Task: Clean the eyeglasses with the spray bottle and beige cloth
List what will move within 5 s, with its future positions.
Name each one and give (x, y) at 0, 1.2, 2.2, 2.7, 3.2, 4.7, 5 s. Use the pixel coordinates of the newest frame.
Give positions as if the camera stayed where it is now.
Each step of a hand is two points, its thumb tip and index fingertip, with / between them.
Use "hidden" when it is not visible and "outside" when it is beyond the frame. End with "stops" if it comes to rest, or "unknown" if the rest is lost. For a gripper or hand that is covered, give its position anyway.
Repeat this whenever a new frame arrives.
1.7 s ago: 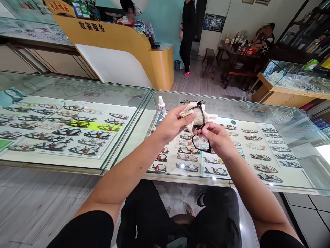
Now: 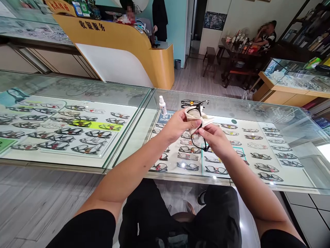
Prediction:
black-framed eyeglasses with orange tag: (197, 128) (212, 121) (208, 120) (212, 120) (210, 120) stops
beige cloth: (198, 119) (192, 107) (206, 141) (207, 138) (206, 140) (204, 139) (204, 136)
left hand: (205, 124)/(199, 118) (195, 114)/(194, 112) (210, 131)/(203, 132) (209, 123)/(200, 135) (210, 122)/(207, 129) (210, 123)/(208, 125) (213, 136)/(209, 124)
right hand: (198, 130)/(194, 130) (217, 120)/(211, 125) (213, 122)/(209, 118) (215, 118)/(207, 119) (213, 118)/(206, 120) (211, 119)/(205, 119) (214, 117)/(207, 117)

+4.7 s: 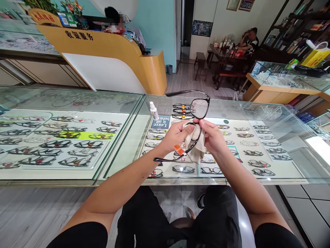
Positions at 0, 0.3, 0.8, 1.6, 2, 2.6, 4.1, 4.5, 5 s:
black-framed eyeglasses with orange tag: (197, 121) (199, 120) (201, 119) (206, 126) (198, 125) (198, 125) (200, 121) (200, 122) (201, 119)
left hand: (198, 125)/(198, 127) (202, 138)/(199, 126) (198, 124)/(193, 130) (189, 128)/(190, 137) (194, 129)/(193, 139) (198, 128)/(191, 139) unknown
right hand: (199, 121)/(194, 122) (201, 119)/(196, 120) (204, 117)/(200, 118) (212, 124)/(202, 126) (204, 124)/(196, 121) (197, 127)/(193, 128) (202, 120)/(195, 121) (199, 123)/(194, 122) (205, 117)/(198, 119)

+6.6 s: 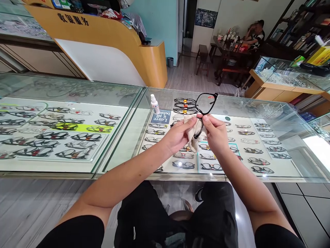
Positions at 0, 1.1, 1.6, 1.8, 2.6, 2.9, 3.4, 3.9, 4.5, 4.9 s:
black-framed eyeglasses with orange tag: (202, 116) (203, 116) (207, 115) (206, 116) (210, 114) (206, 117) (206, 116) (209, 115) (207, 115) (218, 108)
left hand: (199, 117)/(198, 121) (207, 134)/(204, 127) (202, 129)/(206, 126) (206, 136)/(209, 122) (207, 133)/(205, 128) (208, 132)/(203, 125) (202, 122)/(203, 123) (209, 139)/(203, 127) (202, 121)/(203, 126) (198, 116)/(196, 124)
right hand: (202, 117)/(196, 118) (206, 115)/(199, 118) (210, 115)/(200, 117) (208, 116)/(200, 118) (213, 115)/(205, 116) (205, 119)/(197, 122) (208, 118)/(201, 118) (210, 117)/(201, 118) (209, 116)/(202, 116) (223, 109)/(213, 111)

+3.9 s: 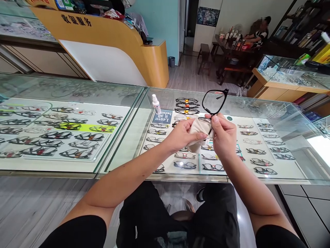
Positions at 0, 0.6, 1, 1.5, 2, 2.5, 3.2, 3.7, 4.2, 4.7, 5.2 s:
black-framed eyeglasses with orange tag: (211, 116) (210, 115) (220, 108) (222, 107) (218, 108) (218, 108) (204, 130) (213, 130) (206, 106) hidden hidden
beige cloth: (199, 134) (200, 135) (197, 131) (175, 114) (166, 108) (148, 131) (150, 137) stops
left hand: (211, 140)/(205, 128) (204, 122)/(205, 126) (200, 116)/(197, 124) (168, 89)/(170, 96) (163, 89)/(170, 101) (168, 120)/(169, 121) (192, 121)/(194, 94) (199, 139)/(201, 112) (192, 119)/(182, 88) unknown
right hand: (212, 117)/(203, 119) (212, 117)/(204, 117) (226, 109)/(215, 112) (228, 106)/(217, 110) (224, 107)/(215, 112) (223, 107)/(215, 112) (207, 126)/(203, 132) (217, 119)/(211, 132) (234, 114)/(232, 99) unknown

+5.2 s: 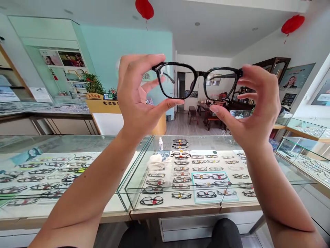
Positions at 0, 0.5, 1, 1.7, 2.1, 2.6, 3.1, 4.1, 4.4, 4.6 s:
black-framed eyeglasses with orange tag: (199, 81) (194, 79) (189, 80) (188, 85) (189, 93) (186, 126) (185, 138) (183, 139) stops
left hand: (181, 126)/(164, 58) (175, 118)/(152, 51) (168, 122)/(144, 51) (171, 126)/(144, 59) (176, 124)/(153, 71) (180, 133)/(172, 119) (181, 143)/(175, 135) (180, 145)/(174, 135) (180, 145)/(174, 136) (181, 146)/(175, 138)
right hand: (211, 109)/(238, 68) (209, 107)/(238, 64) (204, 108)/(233, 65) (203, 112)/(227, 74) (202, 114)/(221, 84) (192, 134)/(200, 122) (190, 143)/(195, 135) (189, 146)/(194, 139) stops

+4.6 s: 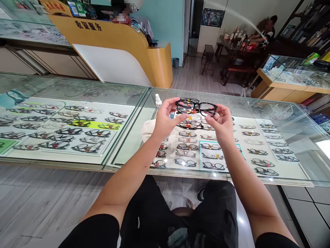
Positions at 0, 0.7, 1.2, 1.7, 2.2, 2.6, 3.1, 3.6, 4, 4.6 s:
black-framed eyeglasses with orange tag: (196, 108) (206, 112) (208, 115) (207, 115) (205, 113) (187, 134) (187, 135) (192, 135) stops
dark-framed eyeglasses with red tag: (189, 125) (189, 125) (189, 125) (189, 125) (189, 125) (189, 125) (187, 125) (193, 123) (195, 118) (197, 116)
left hand: (189, 117)/(179, 100) (188, 114)/(192, 112) (191, 117)/(198, 126) (191, 118)/(200, 131) (182, 110)/(181, 114) (175, 112)/(175, 114) (185, 120)/(186, 121) (190, 124)/(190, 124) (192, 119)/(192, 119) (196, 118)/(194, 117)
right hand: (205, 118)/(215, 106) (202, 123)/(205, 110) (203, 125)/(202, 117) (208, 123)/(204, 118) (212, 118)/(209, 117) (192, 133)/(192, 136) (191, 134)/(190, 135) (198, 124)/(197, 125) (215, 113)/(212, 118) (199, 120)/(199, 123)

